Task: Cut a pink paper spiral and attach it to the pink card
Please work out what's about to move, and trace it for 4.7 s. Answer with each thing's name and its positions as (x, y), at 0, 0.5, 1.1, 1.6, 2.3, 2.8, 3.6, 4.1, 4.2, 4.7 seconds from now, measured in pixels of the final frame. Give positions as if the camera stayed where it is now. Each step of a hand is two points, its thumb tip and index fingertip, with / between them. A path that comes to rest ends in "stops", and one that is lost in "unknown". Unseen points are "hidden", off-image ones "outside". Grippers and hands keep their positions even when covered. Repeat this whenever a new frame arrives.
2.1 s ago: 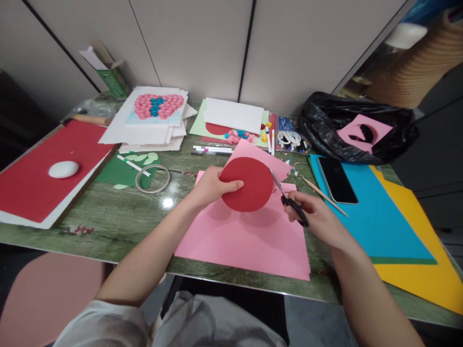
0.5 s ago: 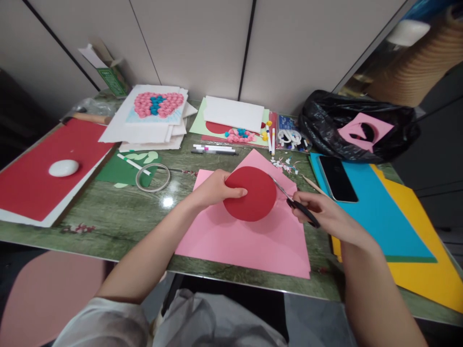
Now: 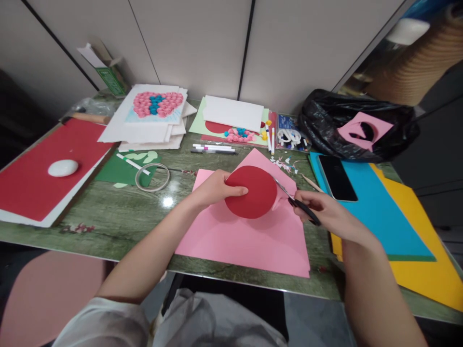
black-handled scissors: (297, 202) (292, 199) (283, 198) stops
red paper circle: (250, 192) (248, 182) (244, 176) (245, 177) (245, 176) (244, 177) (247, 183) (247, 181) (247, 180) (244, 177)
pink paper offcut: (272, 168) (270, 160) (270, 153) (271, 155) (271, 154) (271, 154) (275, 162) stops
left hand: (249, 191)/(247, 191) (246, 180)/(242, 182) (242, 173)/(238, 174) (245, 174)/(240, 175) (244, 174)/(239, 174) (244, 174)/(239, 175) (247, 179)/(244, 178) (246, 177)/(245, 176) (247, 177)/(244, 176) (245, 175)/(241, 173)
right hand: (290, 209)/(305, 215) (286, 206)/(298, 213) (276, 203)/(285, 212) (277, 203)/(286, 211) (277, 204)/(286, 211) (277, 204)/(285, 211) (277, 203)/(283, 210) (277, 204)/(284, 210) stops

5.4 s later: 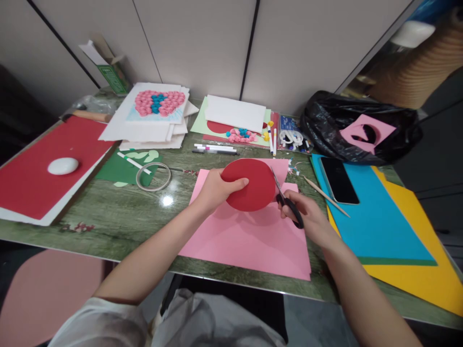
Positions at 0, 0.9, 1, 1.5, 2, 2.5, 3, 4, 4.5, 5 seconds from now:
black-handled scissors: (285, 200) (288, 200) (287, 200) (285, 202) (286, 202) (288, 203) (289, 202) (291, 206) stops
red paper circle: (248, 184) (248, 182) (247, 181) (249, 187) (248, 187) (247, 187) (248, 187) (246, 194) (245, 196) (247, 200)
pink paper offcut: (281, 170) (282, 169) (282, 169) (284, 176) (284, 178) (282, 182) (283, 182) (275, 190) (268, 180) (266, 175)
left hand: (249, 180)/(246, 178) (250, 178)/(246, 175) (249, 176)/(245, 175) (251, 183)/(248, 180) (250, 183)/(247, 182) (250, 183)/(245, 183) (250, 183)/(247, 183) (249, 190)/(247, 188) (248, 192)/(246, 191) (250, 196)/(251, 190)
right hand: (278, 206)/(288, 213) (281, 208)/(291, 214) (280, 207)/(291, 214) (278, 207)/(285, 212) (278, 209)/(285, 213) (281, 210)/(293, 216) (282, 209)/(293, 216) (283, 213)/(296, 218) (285, 216)/(300, 220) (285, 216)/(294, 219)

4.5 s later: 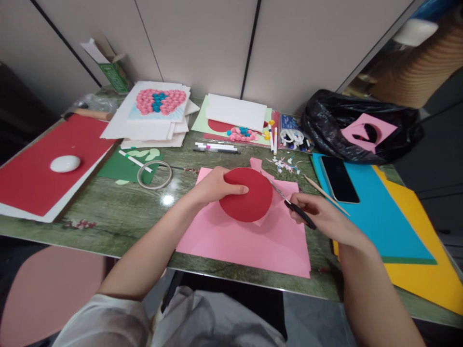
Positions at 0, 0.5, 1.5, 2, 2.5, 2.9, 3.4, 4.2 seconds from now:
red paper circle: (246, 194) (247, 198) (247, 202) (247, 204) (246, 206) (249, 210) stops
pink paper offcut: (268, 178) (266, 173) (256, 170) (253, 170) (253, 170) (249, 170) stops
left hand: (249, 190)/(246, 189) (250, 194)/(252, 188) (249, 198)/(252, 193) (250, 200)/(252, 197) (250, 203)/(249, 201) (251, 207)/(252, 205) stops
right hand: (286, 214)/(300, 218) (286, 214)/(294, 217) (285, 216)/(300, 220) (285, 217)/(302, 222) (286, 218)/(304, 222) (286, 219)/(302, 222) stops

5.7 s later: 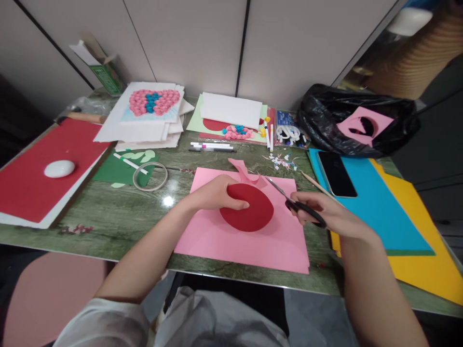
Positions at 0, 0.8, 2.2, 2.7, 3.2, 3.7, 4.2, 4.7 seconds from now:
black-handled scissors: (294, 204) (289, 187) (290, 191) stops
red paper circle: (247, 207) (219, 154) (234, 164) (248, 179) (252, 176) (217, 158) (200, 158) (213, 164)
pink paper offcut: (247, 174) (246, 189) (349, 127) stops
pink paper circle: hidden hidden hidden hidden (280, 178) (274, 167) stops
left hand: (247, 206)/(245, 207) (217, 152)/(218, 148) (228, 158)/(228, 158) (247, 175)/(246, 171) (244, 174)/(245, 172) (211, 154)/(213, 153) (199, 156)/(196, 153) (206, 161)/(196, 163)
right hand: (291, 212)/(300, 216) (289, 191)/(296, 188) (347, 120)/(350, 133) (264, 180)/(265, 179) (274, 175)/(280, 179) (290, 166)/(292, 171) (295, 165)/(296, 169) (291, 166)/(293, 171)

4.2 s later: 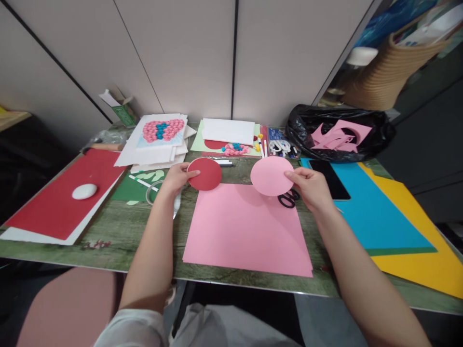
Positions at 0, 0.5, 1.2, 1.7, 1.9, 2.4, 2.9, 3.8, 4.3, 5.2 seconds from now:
red paper circle: (204, 173) (216, 178) (198, 174) (204, 168) stops
pink paper circle: (272, 176) (270, 178) (269, 179) (270, 178) (270, 178) (268, 180) (268, 180) (267, 181) (266, 181) (248, 184)
pink paper circle: hidden (201, 196) (184, 181) (169, 151) (164, 148) (209, 174) (207, 163) (212, 175) (201, 167) hidden
pink paper circle: hidden hidden hidden hidden hidden hidden (202, 182) (217, 181) (226, 180) hidden
left hand: (203, 172)/(200, 170) (209, 176)/(200, 179) (185, 166)/(179, 162) (153, 148)/(145, 146) (144, 149)/(139, 148) (198, 162)/(194, 160) (194, 162)/(189, 162) (204, 169)/(198, 162) (197, 161)/(192, 172) (237, 187)/(240, 176)
right hand: (285, 173)/(288, 177) (283, 175)/(285, 179) (283, 175)/(284, 179) (283, 175)/(284, 179) (283, 174)/(285, 178) (280, 176)/(282, 180) (281, 176)/(283, 180) (280, 177)/(282, 181) (279, 177)/(282, 182) (268, 182)/(265, 177)

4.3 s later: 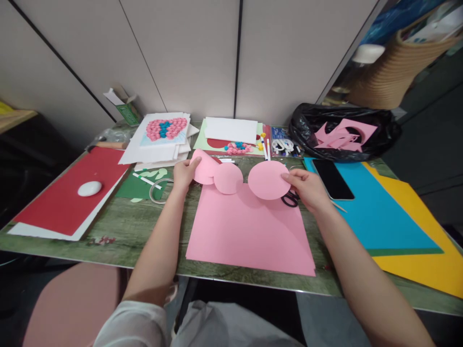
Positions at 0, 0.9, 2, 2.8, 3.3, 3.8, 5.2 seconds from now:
black-handled scissors: (290, 198) (290, 198) (290, 198) (290, 198) (290, 198) (290, 198) (292, 175)
pink paper circle: (269, 180) (251, 182) (257, 191) (257, 188) (257, 190) (257, 189) (245, 174)
left hand: (201, 159)/(195, 170) (240, 186)/(243, 175) (253, 191)/(249, 188) (250, 184)/(242, 193) (249, 185)/(240, 193) (255, 192)/(252, 192) (240, 179)/(239, 179)
right hand: (282, 176)/(286, 181) (271, 181)/(268, 175) (272, 185)/(273, 186) (275, 181)/(275, 183) (274, 181)/(275, 187) (276, 181)/(279, 189) (283, 182)/(279, 179)

